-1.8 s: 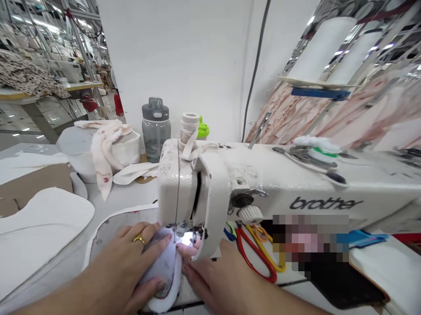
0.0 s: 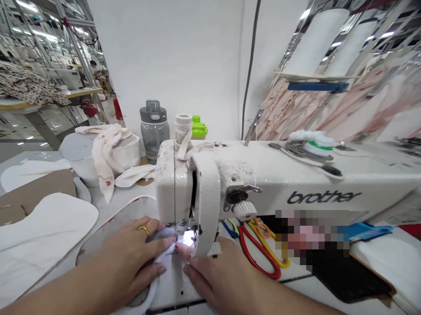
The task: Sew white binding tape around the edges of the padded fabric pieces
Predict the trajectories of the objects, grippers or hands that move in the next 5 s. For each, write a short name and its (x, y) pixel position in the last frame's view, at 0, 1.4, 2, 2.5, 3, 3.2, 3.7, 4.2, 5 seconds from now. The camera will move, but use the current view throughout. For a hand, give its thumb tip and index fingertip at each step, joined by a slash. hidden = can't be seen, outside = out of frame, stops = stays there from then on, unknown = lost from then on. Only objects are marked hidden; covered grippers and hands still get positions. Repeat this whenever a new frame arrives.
grey sewing template with red marks: (125, 232) (163, 281) (166, 280) (170, 270) (164, 261) (160, 257) (158, 249) (155, 235) (150, 222)
white padded fabric piece: (126, 245) (163, 283) (164, 283) (168, 275) (162, 265) (158, 262) (157, 254) (154, 240) (150, 227)
left hand: (160, 257)/(174, 243) (155, 284)/(173, 251) (167, 280)/(175, 247) (163, 264)/(174, 243) (159, 308)/(175, 264) (155, 300)/(175, 262) (143, 300)/(170, 264) (137, 291)/(167, 257) (143, 260)/(174, 246)
right hand: (188, 266)/(181, 252) (188, 269)/(194, 270) (201, 254)/(197, 255) (201, 254)/(196, 253) (197, 256)/(198, 257) (195, 256)/(198, 259) (197, 256)/(194, 255) (195, 261)/(197, 265) (194, 261)/(192, 263)

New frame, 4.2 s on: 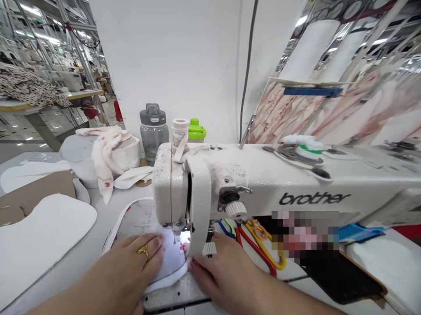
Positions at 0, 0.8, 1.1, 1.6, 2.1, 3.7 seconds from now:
grey sewing template with red marks: (153, 236) (148, 223) (147, 217) (145, 213) (141, 215) (137, 253)
white padded fabric piece: (151, 241) (148, 228) (147, 222) (145, 217) (140, 219) (137, 257)
left hand: (134, 291)/(165, 258) (140, 261)/(171, 247) unknown
right hand: (192, 262)/(194, 266) (191, 262)/(189, 264) (189, 262)/(192, 268) (189, 263)/(197, 272) (182, 269)/(178, 252) (185, 269)/(181, 259)

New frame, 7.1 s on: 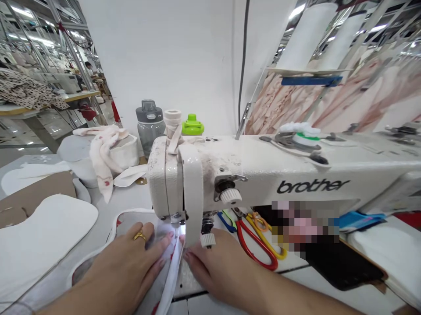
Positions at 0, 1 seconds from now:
grey sewing template with red marks: (135, 254) (152, 258)
white padded fabric piece: (136, 260) (153, 264)

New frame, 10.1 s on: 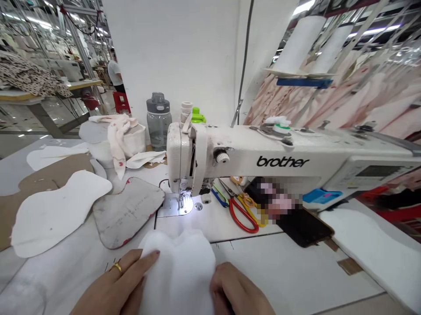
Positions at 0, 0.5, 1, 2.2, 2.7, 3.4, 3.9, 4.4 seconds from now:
white padded fabric piece: (178, 276) (175, 274) (172, 274) (172, 276) (173, 276) (170, 286) (170, 287) (175, 284)
left hand: (131, 280)/(152, 256) (137, 271)/(150, 251) (136, 271)/(146, 251) (153, 232)/(158, 241) (149, 234)/(159, 226) (154, 290)/(164, 249) (125, 279)/(135, 242) (167, 278)/(175, 241)

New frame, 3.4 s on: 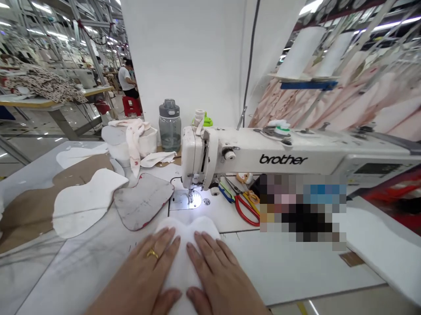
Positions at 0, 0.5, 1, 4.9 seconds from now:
grey sewing template with red marks: (141, 200) (141, 200) (141, 200) (171, 223)
white padded fabric piece: (184, 267) (185, 268) (188, 266) (173, 227)
left hand: (171, 268)/(179, 236) (147, 258)/(154, 229) (181, 261)/(187, 231) unknown
right hand: (190, 283)/(187, 245) (218, 264)/(215, 233) (192, 269)/(187, 241) (202, 227)/(191, 225)

